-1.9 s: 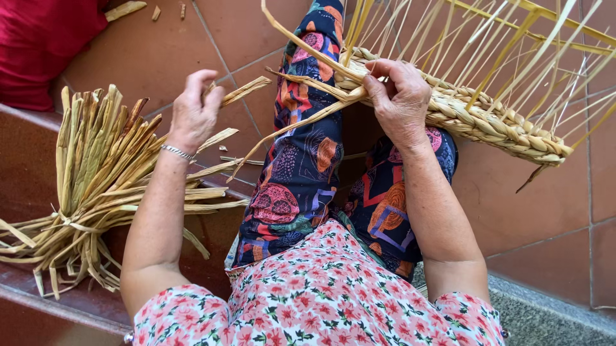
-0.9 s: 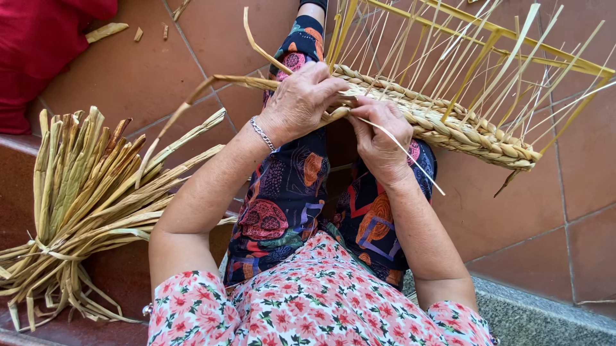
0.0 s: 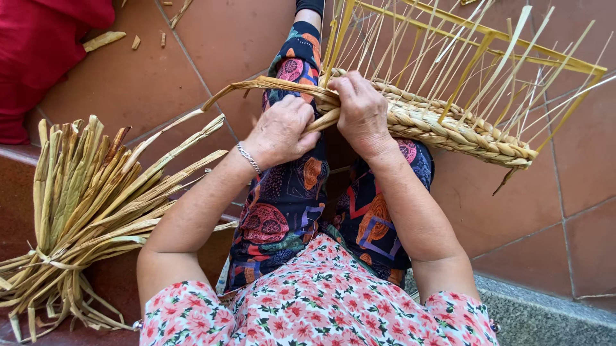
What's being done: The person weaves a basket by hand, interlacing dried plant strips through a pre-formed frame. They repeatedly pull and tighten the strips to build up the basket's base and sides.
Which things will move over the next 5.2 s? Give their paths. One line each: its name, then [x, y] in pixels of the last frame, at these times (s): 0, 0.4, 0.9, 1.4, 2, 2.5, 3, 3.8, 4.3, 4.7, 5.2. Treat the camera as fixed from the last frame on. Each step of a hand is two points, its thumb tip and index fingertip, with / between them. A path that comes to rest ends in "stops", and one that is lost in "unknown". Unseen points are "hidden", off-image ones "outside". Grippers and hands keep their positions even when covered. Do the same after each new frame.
woven basket with yellow frame: [445, 98] [446, 89] [448, 87] [446, 89] [443, 87] [449, 85] [442, 78] [440, 85] [441, 86] [442, 88] [410, 103]
dried plant strip: [236, 86] [224, 81] [240, 102] [303, 109] [294, 104] [268, 102] [254, 45] [302, 4] [290, 26] [308, 20] [280, 9]
left hand: [316, 131]/[305, 119] [312, 62]/[313, 51] [333, 63]/[350, 44] [287, 51]/[299, 63] [248, 47]/[268, 63] [353, 108]/[342, 82] [317, 78]/[313, 73] [321, 75]/[330, 64] [325, 72]/[326, 68] [327, 64]/[322, 68] [300, 66]/[301, 62]
right hand: [342, 91]/[337, 80] [331, 87]/[336, 75] [340, 80]/[339, 77] [327, 69]/[338, 75] [341, 69]/[345, 56] [343, 61]/[342, 59] [346, 51]/[340, 61] [343, 69]/[342, 49] [362, 57]/[364, 51] [377, 90]/[364, 108] [401, 167]/[396, 160]

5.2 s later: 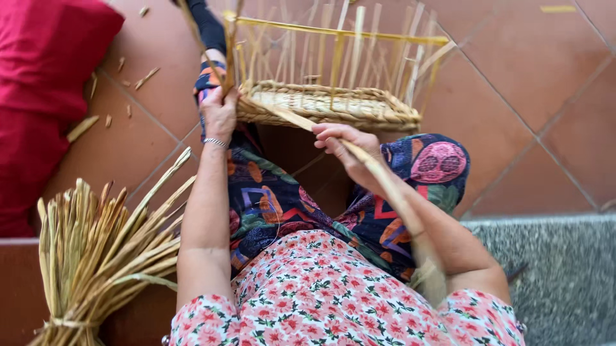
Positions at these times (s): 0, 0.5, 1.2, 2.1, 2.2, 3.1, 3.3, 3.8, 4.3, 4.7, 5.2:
woven basket with yellow frame: [329, 88] [326, 87] [337, 96] [360, 110] [359, 107] [359, 109] [359, 107] [355, 111] [353, 108] [357, 111] [355, 106]
dried plant strip: [202, 48] [202, 50] [212, 45] [260, 80] [259, 78] [324, 91] [354, 102] [363, 119] hidden hidden hidden
left hand: [235, 89]/[236, 86] [239, 98]/[240, 97] [248, 101]/[248, 99] [278, 116]/[270, 96] [275, 114]/[267, 95] [288, 119]/[287, 111] [286, 126]/[290, 114] [281, 127]/[277, 121] [288, 116]/[289, 110] [294, 113]/[292, 115] [295, 139]/[302, 116]
right hand: [327, 142]/[321, 138] [361, 129]/[358, 125] [384, 125]/[430, 104] [296, 132]/[297, 116] [293, 129]/[293, 116] [285, 135]/[281, 127] [296, 120]/[291, 109] [296, 128]/[311, 129] [302, 152]/[312, 137] [317, 141]/[307, 122] [320, 121]/[321, 116]

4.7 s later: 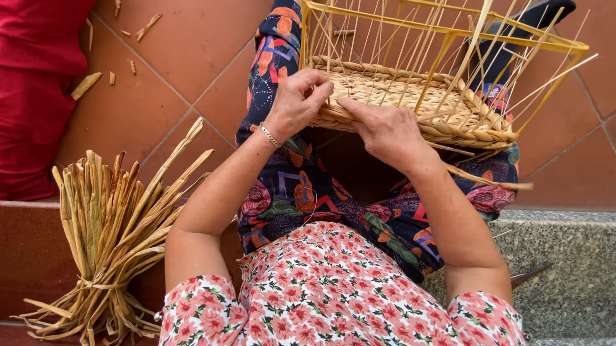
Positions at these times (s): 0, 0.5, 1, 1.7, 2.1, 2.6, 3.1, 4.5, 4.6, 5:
left hand: [331, 87]/[328, 88] [332, 121]/[342, 94] [330, 103]/[335, 89] [330, 85]/[326, 58] [334, 92]/[346, 84] [350, 114]/[343, 102] [334, 114]/[331, 110] [359, 98]/[360, 90] [358, 107]/[355, 99] [354, 91]/[351, 76]
right hand: [359, 123]/[348, 99] [367, 104]/[369, 97] [371, 109]/[377, 106] [372, 99]/[377, 107] [351, 131]/[355, 121] [375, 100]/[376, 98] [353, 103]/[373, 96] [397, 101]/[405, 94] [380, 107]/[393, 93] [378, 106]/[388, 105]

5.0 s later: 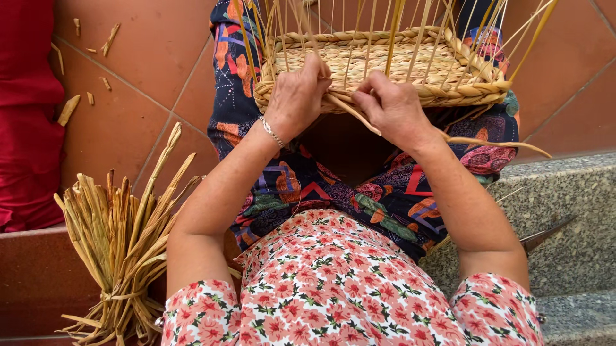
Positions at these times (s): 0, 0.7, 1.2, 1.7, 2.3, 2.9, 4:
woven basket with yellow frame: [380, 56] [373, 60] [370, 59] [374, 56] [367, 64] [371, 56] [373, 50]
dried plant strip: hidden hidden hidden hidden hidden [212, 149] [495, 105]
left hand: [328, 82]/[321, 66] [330, 93]/[341, 74] [342, 92]/[340, 78] [335, 95]/[329, 88] [217, 115]/[213, 105] [216, 161]/[212, 152] [325, 92]/[324, 89]
right hand: [352, 94]/[364, 91] [366, 102]/[364, 91] [366, 89]/[373, 86] [352, 88]/[377, 95] [442, 105]/[448, 109] [413, 108]/[418, 114] [386, 85]/[394, 85]

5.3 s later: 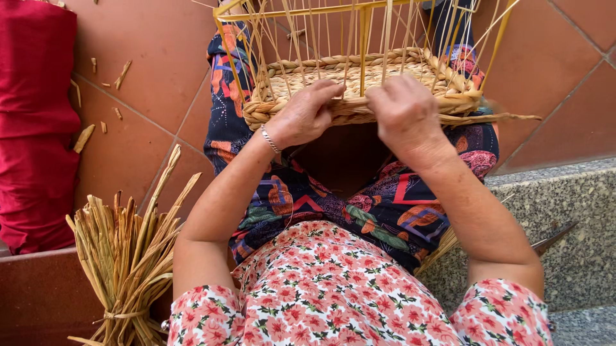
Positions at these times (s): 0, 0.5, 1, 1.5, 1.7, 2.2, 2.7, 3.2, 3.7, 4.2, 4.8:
woven basket with yellow frame: [359, 69] [358, 74] [359, 69] [356, 74] [356, 71] [360, 71] [352, 69] [356, 65] [355, 67] [349, 67] [336, 70]
dried plant strip: [462, 119] [473, 46] [476, 42] [444, 101] [459, 105] [484, 76] [409, 47] [355, 42] [344, 23] [339, 34] [345, 54]
left hand: [332, 108]/[343, 89] [341, 102]/[340, 86] [339, 93]/[331, 86] [349, 98]/[348, 91] [333, 114]/[347, 93] [348, 96]/[344, 88] [342, 83]/[335, 80] [344, 94]/[353, 88] [361, 84]/[354, 95] [350, 82]/[346, 68] [342, 84]/[338, 69]
right hand: [371, 104]/[371, 98] [367, 98]/[374, 89] [372, 108]/[393, 111] [479, 110]/[500, 104] [387, 138]/[403, 108] [387, 75]/[385, 70] [359, 79]/[357, 69] [369, 81]/[361, 69] [375, 84]/[371, 77] [383, 92]/[370, 89] [411, 97]/[400, 106]

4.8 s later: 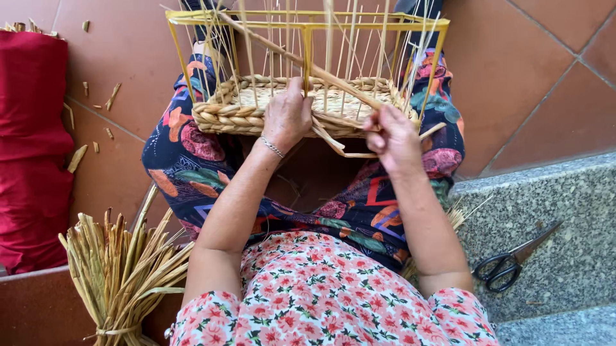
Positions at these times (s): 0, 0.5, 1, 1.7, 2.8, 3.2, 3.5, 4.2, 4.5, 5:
woven basket with yellow frame: [306, 85] [309, 84] [308, 84] [302, 83] [304, 81] [305, 84] [304, 87] [296, 86] [298, 90] [285, 92]
dried plant strip: [313, 69] [336, 78] [382, 132] [412, 145] [362, 152] [344, 137] [375, 186] [359, 163] stops
dried plant strip: hidden hidden hidden hidden hidden hidden hidden hidden [174, 215] [224, 209]
left hand: [314, 97]/[309, 83] [310, 95]/[304, 70] [310, 96]/[304, 72] [314, 95]/[322, 89] [320, 118]/[315, 110] [324, 103]/[322, 91] [324, 101]/[326, 94] [176, 214]/[163, 212] [183, 222]/[180, 226] [273, 178]/[270, 156]
right hand: [380, 107]/[370, 117] [408, 115]/[397, 121] [429, 136]/[421, 135] [325, 145]/[327, 115] [332, 113]/[337, 96] [343, 111]/[349, 107] [345, 127]/[350, 132] [378, 125]/[390, 128] [381, 131]/[389, 133] [298, 173]/[288, 159]

